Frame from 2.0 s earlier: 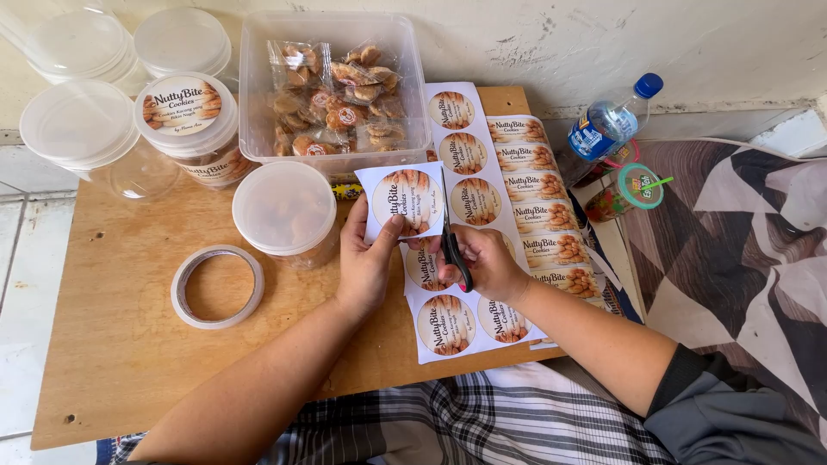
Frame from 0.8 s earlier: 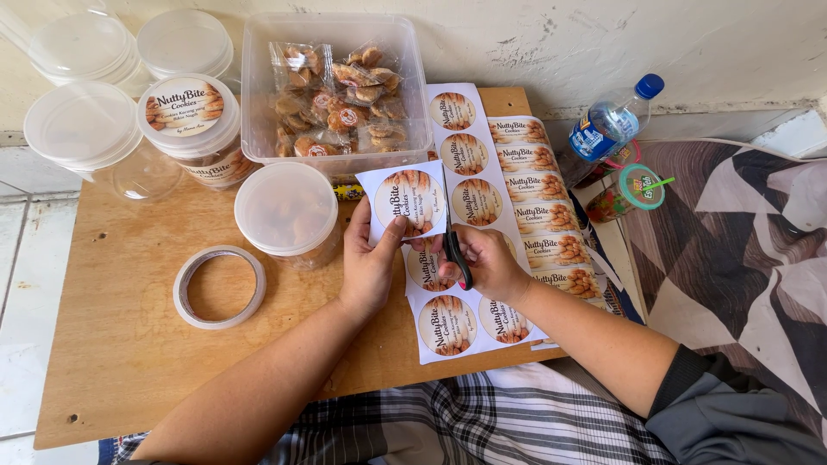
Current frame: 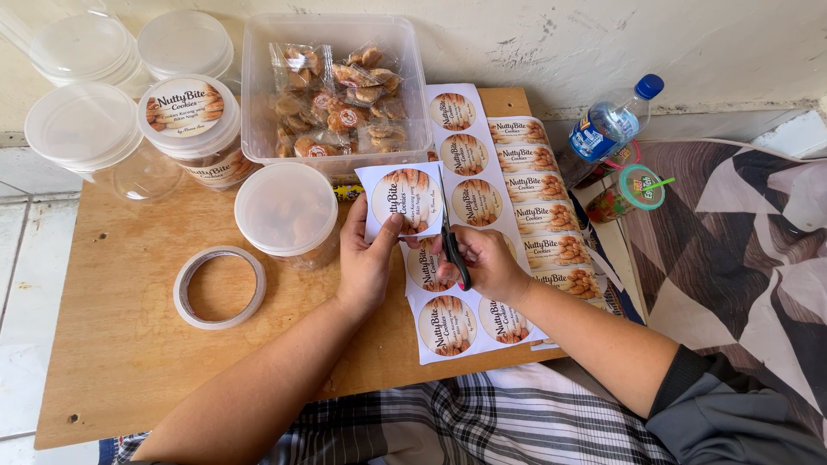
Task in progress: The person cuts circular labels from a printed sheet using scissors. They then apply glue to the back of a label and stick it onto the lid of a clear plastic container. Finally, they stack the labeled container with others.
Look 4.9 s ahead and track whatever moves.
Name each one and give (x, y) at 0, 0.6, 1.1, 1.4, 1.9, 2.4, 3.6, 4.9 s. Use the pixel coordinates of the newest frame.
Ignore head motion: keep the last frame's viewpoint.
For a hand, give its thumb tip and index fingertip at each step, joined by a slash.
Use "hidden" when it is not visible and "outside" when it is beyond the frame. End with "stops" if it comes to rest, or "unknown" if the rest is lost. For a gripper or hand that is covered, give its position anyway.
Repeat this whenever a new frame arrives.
left hand: (395, 216)/(388, 188) (395, 214)/(389, 189) (395, 213)/(389, 191) (392, 212)/(387, 192) (389, 211)/(386, 194) (384, 204)/(384, 192) (390, 208)/(386, 196) (380, 200)/(379, 193)

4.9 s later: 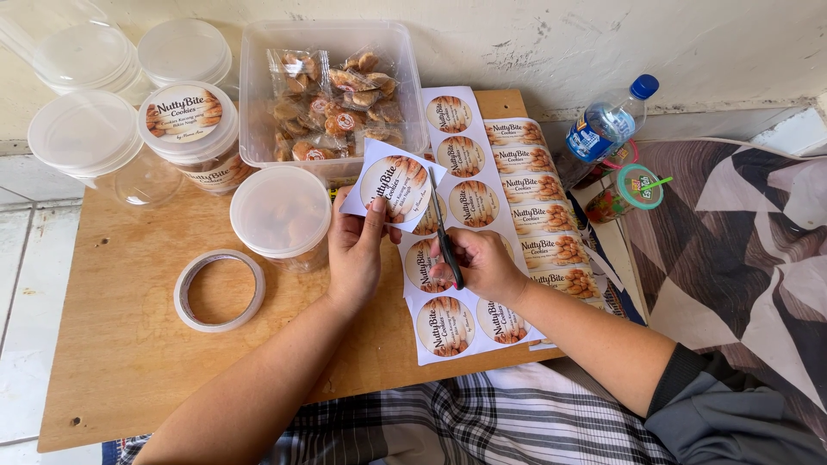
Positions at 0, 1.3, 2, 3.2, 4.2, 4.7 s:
left hand: (376, 202)/(376, 195) (368, 202)/(372, 198) (402, 213)/(375, 201) (400, 218)/(374, 195) (394, 214)/(371, 190) (390, 208)/(370, 187)

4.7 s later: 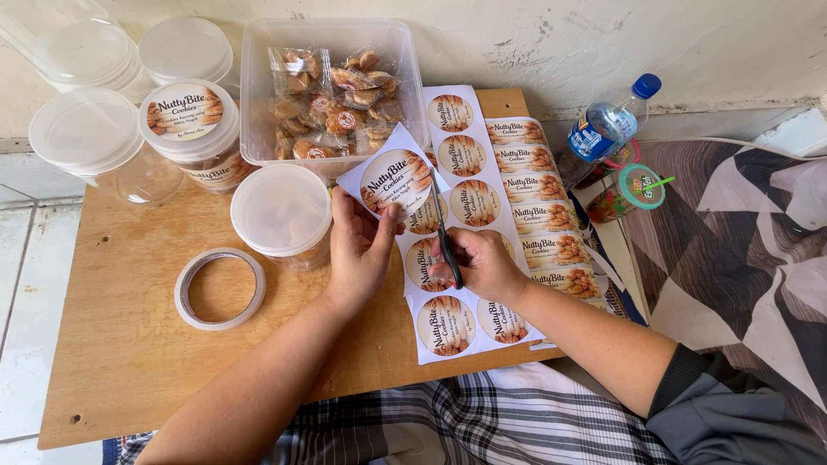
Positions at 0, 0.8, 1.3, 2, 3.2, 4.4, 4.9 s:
left hand: (390, 207)/(371, 186) (389, 211)/(371, 189) (394, 206)/(370, 163) (394, 206)/(365, 161) (384, 201)/(354, 156) (398, 211)/(384, 182) (399, 212)/(385, 184)

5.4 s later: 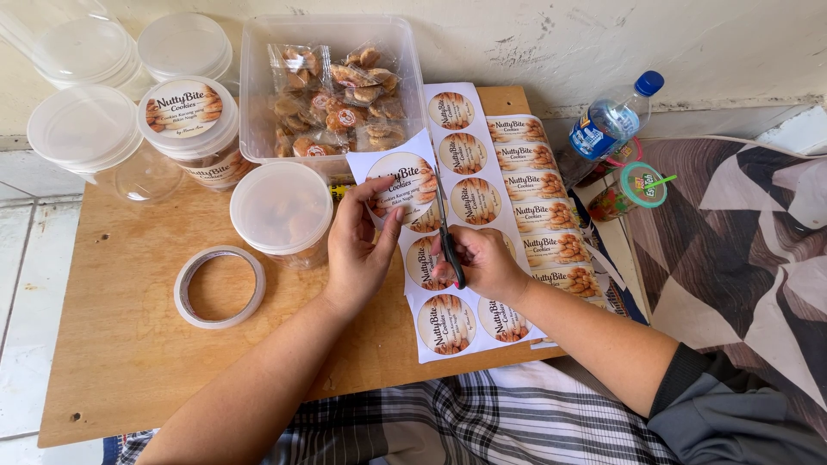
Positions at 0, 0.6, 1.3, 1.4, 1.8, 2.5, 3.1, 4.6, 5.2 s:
left hand: (400, 211)/(386, 184) (400, 211)/(386, 183) (392, 206)/(380, 180) (392, 206)/(381, 178) (385, 204)/(378, 177) (394, 207)/(376, 170) (404, 213)/(385, 179) (394, 209)/(381, 175) (392, 206)/(375, 175)

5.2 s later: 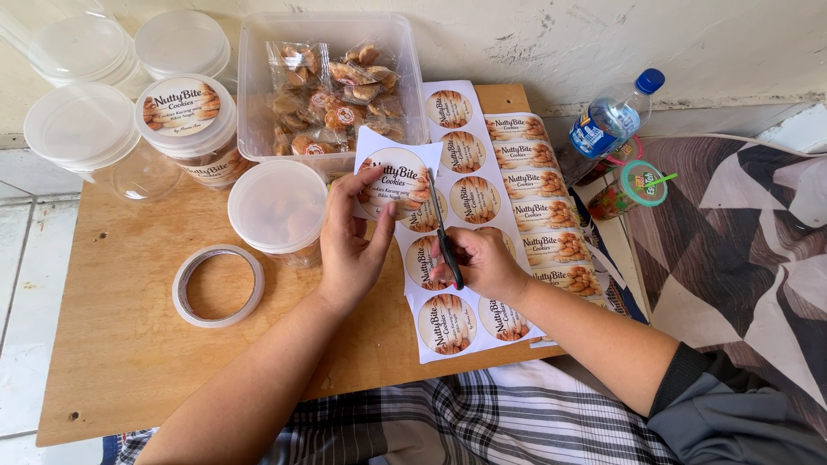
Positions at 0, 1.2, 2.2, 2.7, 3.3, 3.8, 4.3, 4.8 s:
left hand: (391, 205)/(374, 173) (407, 212)/(380, 174) (398, 208)/(381, 177) (405, 212)/(391, 182) (403, 212)/(389, 182) (395, 210)/(385, 181) (399, 211)/(382, 178) (404, 216)/(390, 184)

